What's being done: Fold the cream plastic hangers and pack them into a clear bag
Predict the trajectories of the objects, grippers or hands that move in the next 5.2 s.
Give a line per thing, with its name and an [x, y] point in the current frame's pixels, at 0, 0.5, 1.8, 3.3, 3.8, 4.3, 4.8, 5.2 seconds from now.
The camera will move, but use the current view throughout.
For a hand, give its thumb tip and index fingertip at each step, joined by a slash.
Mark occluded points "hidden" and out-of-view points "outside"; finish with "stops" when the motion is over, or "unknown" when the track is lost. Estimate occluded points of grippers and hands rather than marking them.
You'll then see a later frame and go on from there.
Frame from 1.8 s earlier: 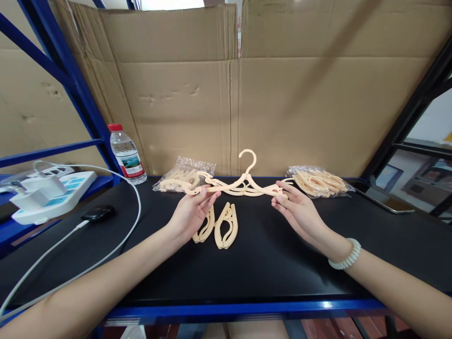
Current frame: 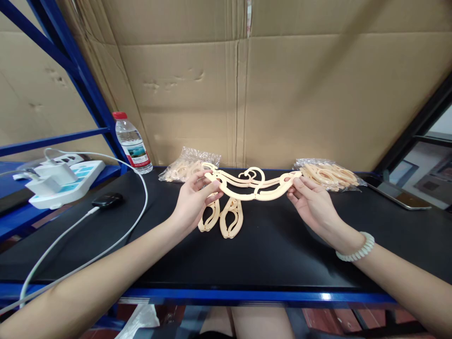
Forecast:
cream folding plastic hanger: [254, 193] [253, 209] [252, 211] stops
left hand: [222, 183]/[213, 172] [237, 195]/[232, 181] [246, 205]/[239, 200] [250, 209]/[243, 204] [249, 209]/[244, 208] [246, 205]/[241, 204] [246, 205]/[241, 203] [248, 208]/[244, 203]
right hand: [293, 177]/[292, 179] [274, 195]/[264, 188] [264, 209]/[264, 207] [263, 210]/[261, 209] [261, 213]/[258, 211] [264, 210]/[263, 207] [263, 211]/[261, 207] [262, 214]/[261, 211]

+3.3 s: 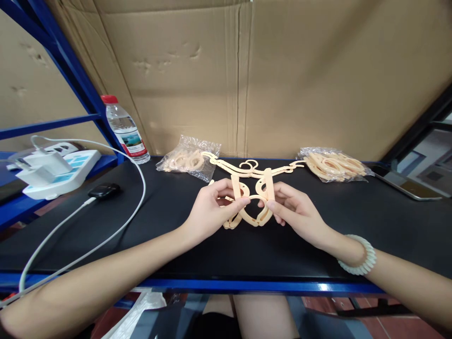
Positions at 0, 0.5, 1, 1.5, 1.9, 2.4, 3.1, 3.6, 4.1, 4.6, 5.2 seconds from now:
cream folding plastic hanger: [253, 203] [252, 204] [253, 202] [253, 202] [253, 204] [251, 200] [254, 205] [259, 205] [260, 204] [257, 210] [257, 215]
left hand: [252, 200]/[244, 195] [250, 199]/[245, 199] [248, 196]/[242, 195] [247, 196]/[242, 194] [250, 199]/[245, 193] [241, 189]/[234, 187] [250, 198]/[246, 192] [249, 199]/[252, 195] [250, 200]/[254, 202] [256, 204]/[257, 205] [258, 206]/[257, 211]
right hand: [265, 201]/[264, 200] [263, 204]/[260, 202] [267, 201]/[266, 198] [266, 202]/[264, 198] [264, 205]/[263, 202] [271, 197]/[270, 193] [261, 206]/[256, 202] [264, 200]/[269, 208] [264, 200]/[270, 209] [257, 215]/[263, 220] [259, 187]/[253, 184]

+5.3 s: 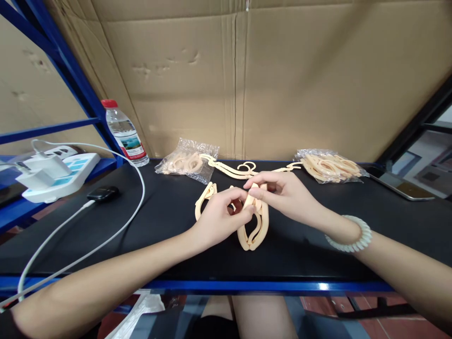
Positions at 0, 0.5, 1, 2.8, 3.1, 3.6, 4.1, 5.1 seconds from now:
cream folding plastic hanger: [248, 173] [248, 173] [248, 173] [253, 174] [257, 151] [254, 170] [253, 167] [265, 156]
left hand: [257, 206]/[255, 211] [222, 185]/[226, 172] [215, 176]/[217, 169] unknown
right hand: [250, 188]/[246, 190] [252, 193]/[252, 196] [279, 160]/[273, 161] [285, 169]/[284, 169] [296, 155]/[292, 153] [286, 162]/[283, 162] [287, 162]/[286, 158] [292, 158]/[296, 163]

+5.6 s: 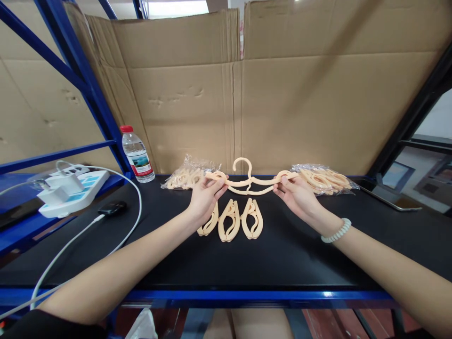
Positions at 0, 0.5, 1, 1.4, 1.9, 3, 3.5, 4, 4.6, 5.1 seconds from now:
cream folding plastic hanger: [250, 180] [252, 199] [253, 197] [254, 197] [254, 201] [234, 196] [230, 210] [237, 218] stops
left hand: [226, 180]/[221, 178] [246, 191]/[243, 185] [247, 192]/[245, 186] [248, 193]/[248, 186] [250, 196]/[250, 191] [236, 179]/[234, 184] [234, 190]/[229, 196] [243, 200]/[235, 204] [233, 190]/[233, 191] [219, 189]/[223, 188]
right hand: [280, 175]/[280, 179] [259, 193]/[254, 193] [257, 197]/[261, 204] [259, 196]/[264, 205] [256, 202]/[257, 206] [260, 189]/[253, 196] [269, 180]/[265, 190] [273, 180]/[270, 187] [282, 176]/[278, 182] [293, 177]/[292, 178]

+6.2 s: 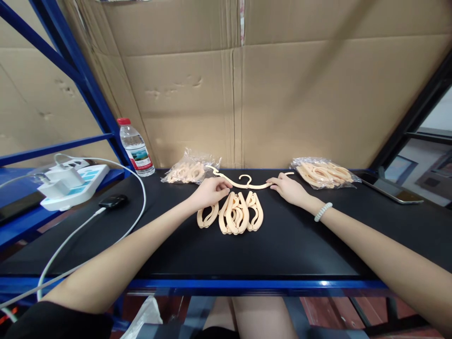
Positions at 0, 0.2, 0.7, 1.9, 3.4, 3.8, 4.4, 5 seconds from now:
cream folding plastic hanger: [247, 186] [249, 187] [248, 173] [241, 162] [238, 174] [248, 160] [251, 189] [252, 189]
left hand: [229, 192]/[232, 190] [230, 191]/[232, 186] [224, 168]/[220, 172] [209, 163]/[205, 160] [212, 162]/[189, 135] [220, 169]/[207, 153] [230, 171]/[224, 166] [245, 184]/[242, 174]
right hand: [272, 185]/[267, 184] [274, 183]/[271, 187] [282, 170]/[275, 173] [271, 178]/[268, 176] [271, 178]/[270, 180] [280, 170]/[280, 172] [281, 163]/[280, 172] [258, 188]/[257, 191]

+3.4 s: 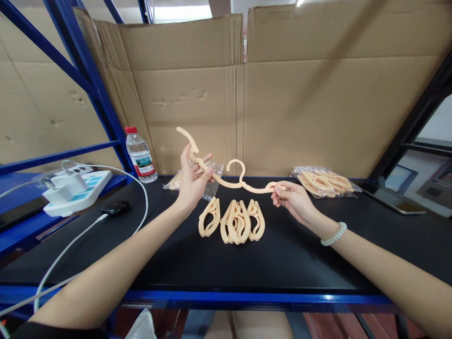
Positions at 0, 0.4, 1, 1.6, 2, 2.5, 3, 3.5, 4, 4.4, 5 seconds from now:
cream folding plastic hanger: [239, 223] [239, 223] [239, 223] [239, 223] [239, 223] [239, 223] [239, 223] [239, 223] [256, 229] [263, 230] [259, 226]
cream folding plastic hanger: [241, 183] [250, 169] [253, 198] [254, 198] [253, 202] [256, 206] [268, 214] [262, 218] [272, 217] [280, 216] [278, 211]
folded cream plastic hanger: [209, 218] [209, 218] [209, 218] [209, 218] [209, 218] [209, 218] [209, 218] [215, 213] [231, 214] [233, 209] [233, 209]
folded cream plastic hanger: [230, 224] [230, 224] [230, 224] [230, 224] [230, 224] [230, 224] [230, 224] [230, 224] [249, 233] [256, 234] [254, 230]
left hand: [215, 171]/[194, 145] [224, 178]/[211, 161] [233, 180]/[228, 174] [248, 193]/[245, 183] [252, 197]/[252, 186] [257, 194]/[254, 187] [233, 210]/[234, 197] [215, 237]/[223, 221] [234, 235]/[239, 225] [257, 261]/[259, 225] [249, 249]/[249, 243]
right hand: [273, 187]/[272, 189] [282, 179]/[281, 181] [283, 173]/[282, 181] [260, 197]/[259, 200] [256, 205]/[254, 209] [257, 191]/[252, 186] [261, 198]/[261, 191] [257, 204]/[258, 198] [266, 205]/[265, 199] [274, 203]/[272, 196] [275, 198]/[272, 192]

